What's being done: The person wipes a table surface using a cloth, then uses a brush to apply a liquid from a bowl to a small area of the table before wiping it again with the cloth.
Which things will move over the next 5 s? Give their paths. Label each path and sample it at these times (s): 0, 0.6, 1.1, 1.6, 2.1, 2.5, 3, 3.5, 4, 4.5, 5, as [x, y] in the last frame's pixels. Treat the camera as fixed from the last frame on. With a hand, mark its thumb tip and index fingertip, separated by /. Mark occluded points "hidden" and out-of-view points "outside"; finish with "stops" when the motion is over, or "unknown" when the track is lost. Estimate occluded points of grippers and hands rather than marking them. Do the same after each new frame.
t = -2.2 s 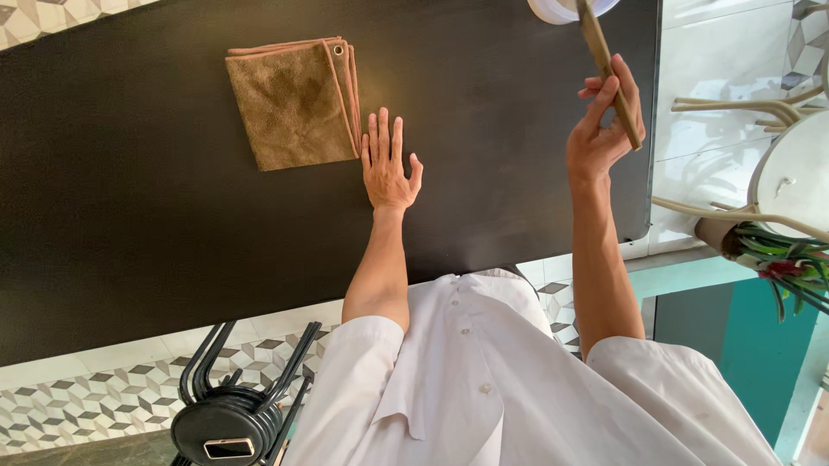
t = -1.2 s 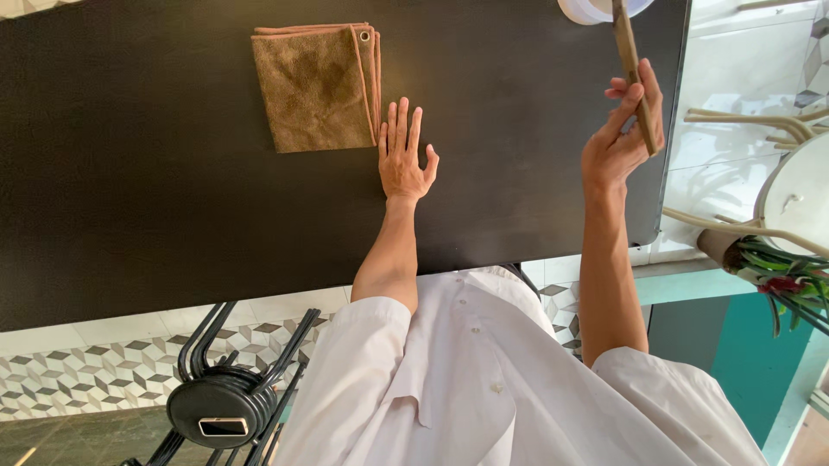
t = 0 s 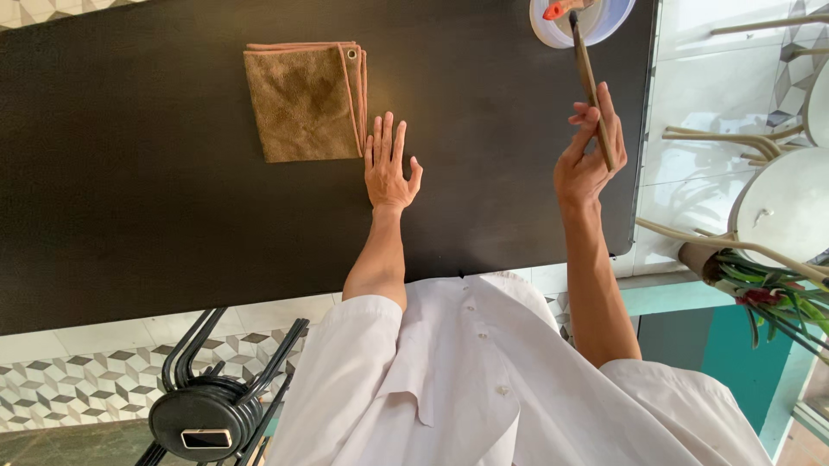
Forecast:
long wooden-handled paintbrush: [591, 88] [587, 87] [542, 121] [421, 130] [418, 120] [416, 117] [413, 136] [419, 169] [429, 197] [436, 213] [467, 207]
left hand: [409, 155]/[403, 118] [408, 155]/[400, 118] [406, 155]/[398, 118] [405, 154]/[386, 117] [403, 153]/[386, 117] [403, 154]/[385, 117] [402, 154]/[384, 117] [397, 155]/[376, 118] [389, 155]/[376, 119] stops
right hand: [593, 109]/[602, 83] [594, 105]/[600, 82] [547, 144]/[553, 118] [428, 150]/[427, 125] [421, 136]/[420, 114] [418, 135]/[415, 112] [417, 157]/[413, 136] [424, 188]/[419, 168] [433, 215]/[429, 197] [441, 229]/[436, 209] [473, 224]/[468, 206]

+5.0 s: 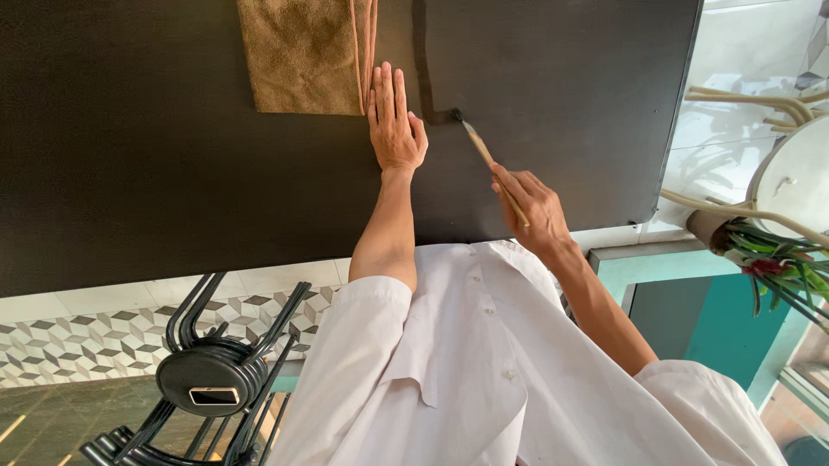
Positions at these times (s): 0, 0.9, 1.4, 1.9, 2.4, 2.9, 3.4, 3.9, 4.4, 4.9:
long wooden-handled paintbrush: [492, 167] [569, 147] [567, 91] [557, 19] [514, 38] [435, 64] [484, 91] [454, 102] [455, 111] [470, 96]
left hand: [406, 113]/[395, 69] [409, 115]/[397, 71] [409, 116]/[399, 72] [409, 115]/[398, 72] [407, 117]/[397, 73] [407, 118]/[395, 74] [445, 107]/[429, 92] [468, 76]/[468, 102] [465, 80]/[481, 102] [478, 61]/[488, 79]
right hand: [497, 185]/[494, 165] [568, 164]/[570, 144] [565, 109]/[568, 89] [557, 41]/[561, 17] [511, 55]/[516, 30] [437, 84]/[439, 61] [485, 94]/[484, 77] [510, 108]/[519, 92] [554, 76]/[580, 35] [551, 77]/[580, 33]

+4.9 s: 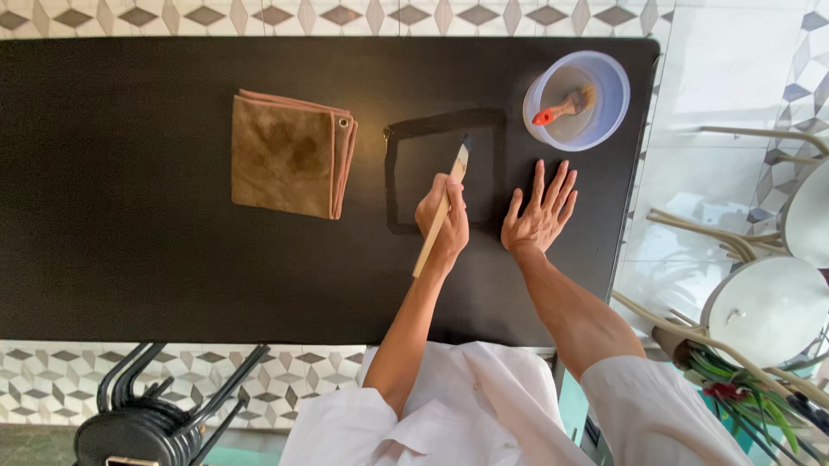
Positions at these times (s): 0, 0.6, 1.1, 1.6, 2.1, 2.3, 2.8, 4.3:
long wooden-handled paintbrush: [443, 206] [471, 195] [449, 199] [439, 206] [411, 210] [397, 213] [467, 212] [432, 226]
left hand: [451, 179]/[460, 192] [477, 171]/[477, 180] [454, 177]/[456, 183] [441, 187]/[445, 193] [411, 188]/[418, 194] [397, 195]/[402, 199] [473, 194]/[472, 204] [437, 205]/[440, 208]

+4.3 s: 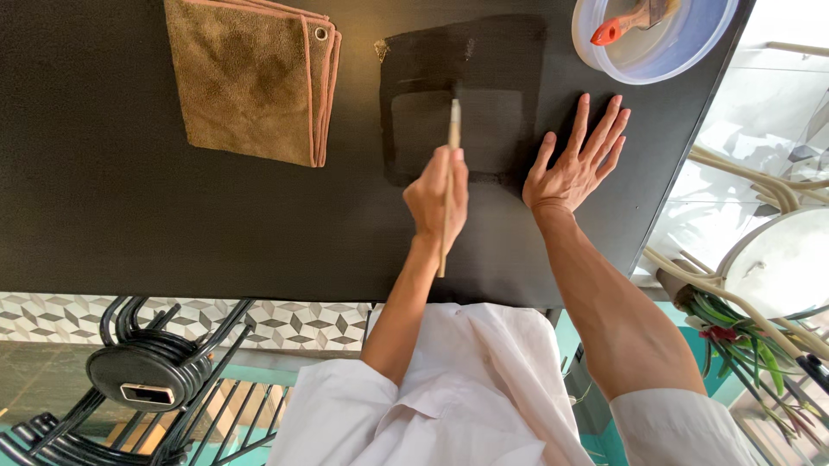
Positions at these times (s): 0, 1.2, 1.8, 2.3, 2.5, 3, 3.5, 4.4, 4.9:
long wooden-handled paintbrush: [451, 179] [496, 188] [450, 190] [425, 193] [390, 188] [495, 203] [414, 200] [420, 206] [454, 214]
left hand: [459, 153]/[461, 156] [508, 166]/[503, 171] [459, 164]/[460, 168] [432, 169]/[433, 170] [394, 166]/[396, 164] [506, 182]/[500, 183] [420, 173]/[422, 173] [425, 181]/[426, 179] [462, 191]/[463, 193]

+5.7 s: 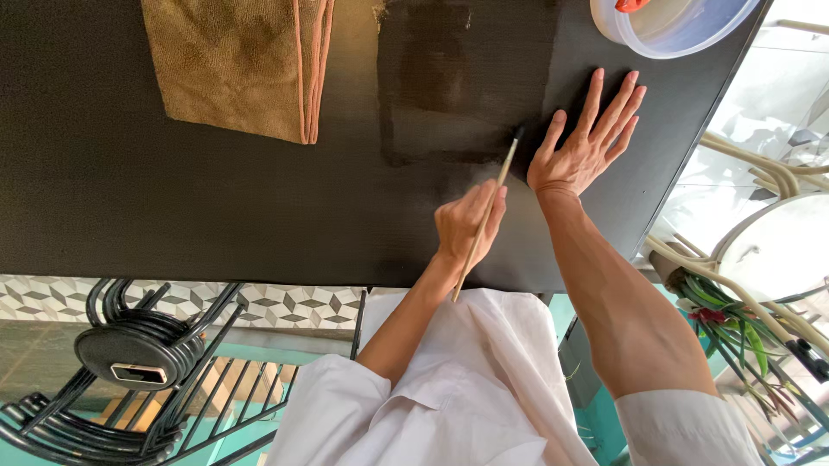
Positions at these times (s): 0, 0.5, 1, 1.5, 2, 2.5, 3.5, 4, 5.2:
long wooden-handled paintbrush: [488, 212] [387, 194] [486, 217] [396, 207] [484, 222] [400, 207] [490, 195] [479, 197] [430, 183]
left hand: [501, 190]/[495, 194] [387, 168]/[388, 164] [502, 198]/[494, 193] [399, 184]/[400, 180] [498, 200]/[490, 204] [405, 181]/[405, 180] [502, 175]/[494, 171] [489, 179]/[481, 178] [435, 159]/[435, 157]

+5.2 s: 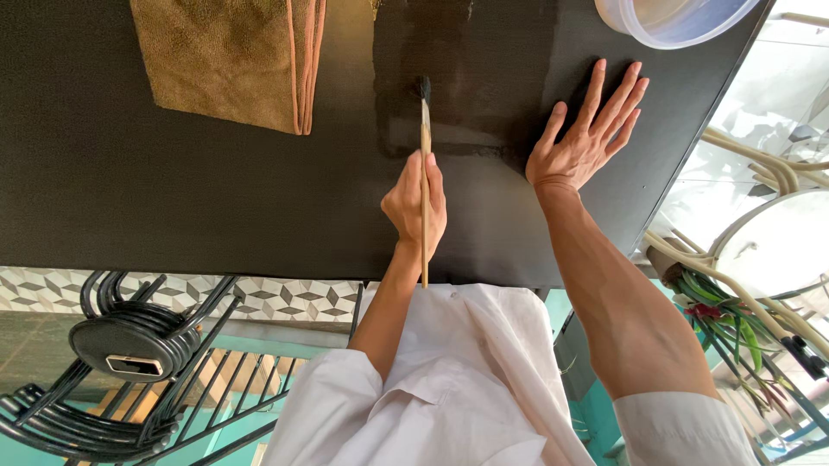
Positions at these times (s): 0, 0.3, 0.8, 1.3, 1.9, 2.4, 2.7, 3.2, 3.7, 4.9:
long wooden-handled paintbrush: [425, 181] [395, 204] [425, 209] [440, 222] [406, 211] [404, 218] [458, 229] [416, 224] [399, 222] [463, 169]
left hand: [431, 156]/[430, 155] [398, 181]/[397, 176] [431, 185]/[430, 186] [449, 198]/[446, 199] [412, 185]/[408, 183] [410, 195]/[409, 192] [473, 207]/[466, 205] [421, 200]/[420, 197] [404, 200]/[401, 199] [473, 146]/[468, 144]

